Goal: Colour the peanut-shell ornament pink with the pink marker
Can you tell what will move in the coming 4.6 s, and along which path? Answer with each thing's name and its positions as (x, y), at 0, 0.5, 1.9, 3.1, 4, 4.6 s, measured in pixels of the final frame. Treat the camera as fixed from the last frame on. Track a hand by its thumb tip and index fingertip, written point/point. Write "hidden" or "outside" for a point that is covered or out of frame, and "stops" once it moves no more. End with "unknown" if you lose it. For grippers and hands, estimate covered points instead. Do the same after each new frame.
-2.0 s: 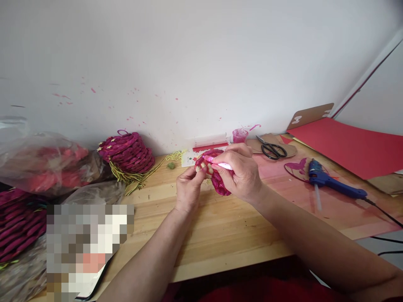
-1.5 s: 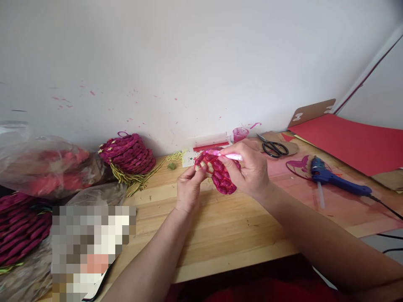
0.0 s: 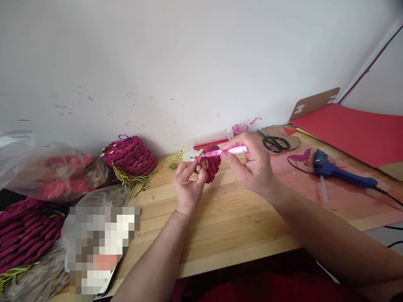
left hand: (203, 167)/(206, 169) (200, 166)/(204, 162) (200, 167)/(203, 159) (200, 167)/(204, 163) (203, 167)/(206, 171) (203, 166)/(205, 169)

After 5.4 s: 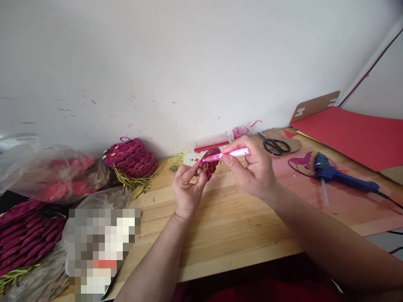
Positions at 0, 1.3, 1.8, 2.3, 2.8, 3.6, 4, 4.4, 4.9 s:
pink peanut-shell ornament: (210, 163) (215, 168) (217, 169) (217, 169) (217, 170) (214, 167) (213, 168) (214, 165) (213, 165)
pink and white marker: (225, 155) (227, 151) (227, 151) (227, 152) (226, 155) (223, 157) (223, 158) (237, 144) (240, 138)
left hand: (202, 170)/(205, 168) (205, 169)/(206, 177) (206, 168)/(206, 178) (207, 168)/(207, 177) (207, 169)/(208, 177) (206, 169)/(207, 176) (206, 169)/(207, 175) (201, 164)/(202, 167) (200, 164)/(199, 164)
right hand: (223, 155)/(224, 156) (225, 150)/(227, 151) (225, 150)/(227, 151) (225, 151)/(226, 152) (223, 153)/(225, 155) (221, 156)/(223, 157) (220, 159)/(221, 160) (234, 143)/(236, 143) (239, 135)/(244, 135)

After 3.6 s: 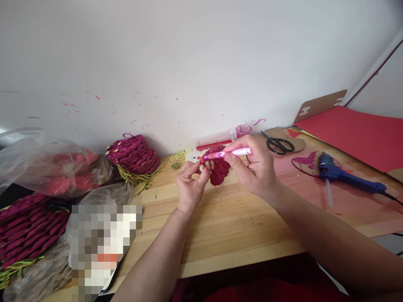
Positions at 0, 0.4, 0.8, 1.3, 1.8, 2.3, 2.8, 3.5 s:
pink peanut-shell ornament: (217, 164) (216, 165) (217, 162) (216, 161) (215, 161) (216, 159) (220, 157) (223, 155)
pink and white marker: (227, 154) (228, 154) (242, 140) (245, 135) (252, 126) (265, 123) stops
left hand: (209, 166)/(209, 172) (208, 166)/(210, 172) (204, 160)/(204, 164) (203, 160)/(202, 160) (205, 161)/(202, 163) stops
right hand: (226, 152)/(227, 153) (224, 156)/(225, 156) (239, 139)/(241, 139) (244, 131)/(249, 132) (255, 122)/(258, 125) (272, 112)/(272, 120) (267, 112)/(271, 123) (273, 108)/(269, 122)

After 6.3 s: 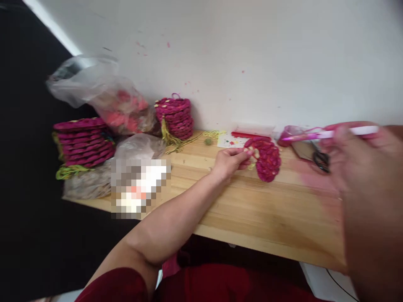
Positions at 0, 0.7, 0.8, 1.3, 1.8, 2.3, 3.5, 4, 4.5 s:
left hand: (259, 149)/(248, 154) (263, 154)/(250, 158) (265, 155)/(251, 159) (264, 157)/(252, 160) (265, 157)/(254, 160) (265, 160)/(257, 163) (261, 158)/(252, 160) (258, 156)/(251, 157) (260, 156)/(250, 156)

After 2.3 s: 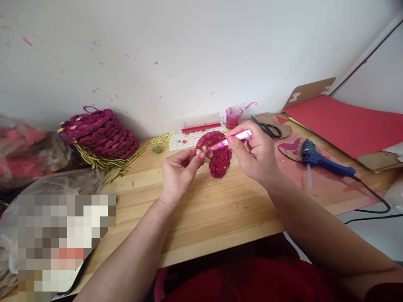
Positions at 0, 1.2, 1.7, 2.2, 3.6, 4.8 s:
pink and white marker: (230, 140) (232, 140) (226, 145) (227, 142) (225, 148) (221, 149)
left hand: (209, 154)/(206, 158) (206, 153)/(201, 157) (203, 152)/(200, 153) (204, 151)/(199, 153) (205, 151)/(200, 153) (206, 152)/(200, 156)
right hand: (229, 138)/(229, 140) (231, 136)/(232, 138) (224, 142)/(225, 145) (225, 141)/(225, 143) (221, 148)/(221, 151) (218, 151)/(217, 153)

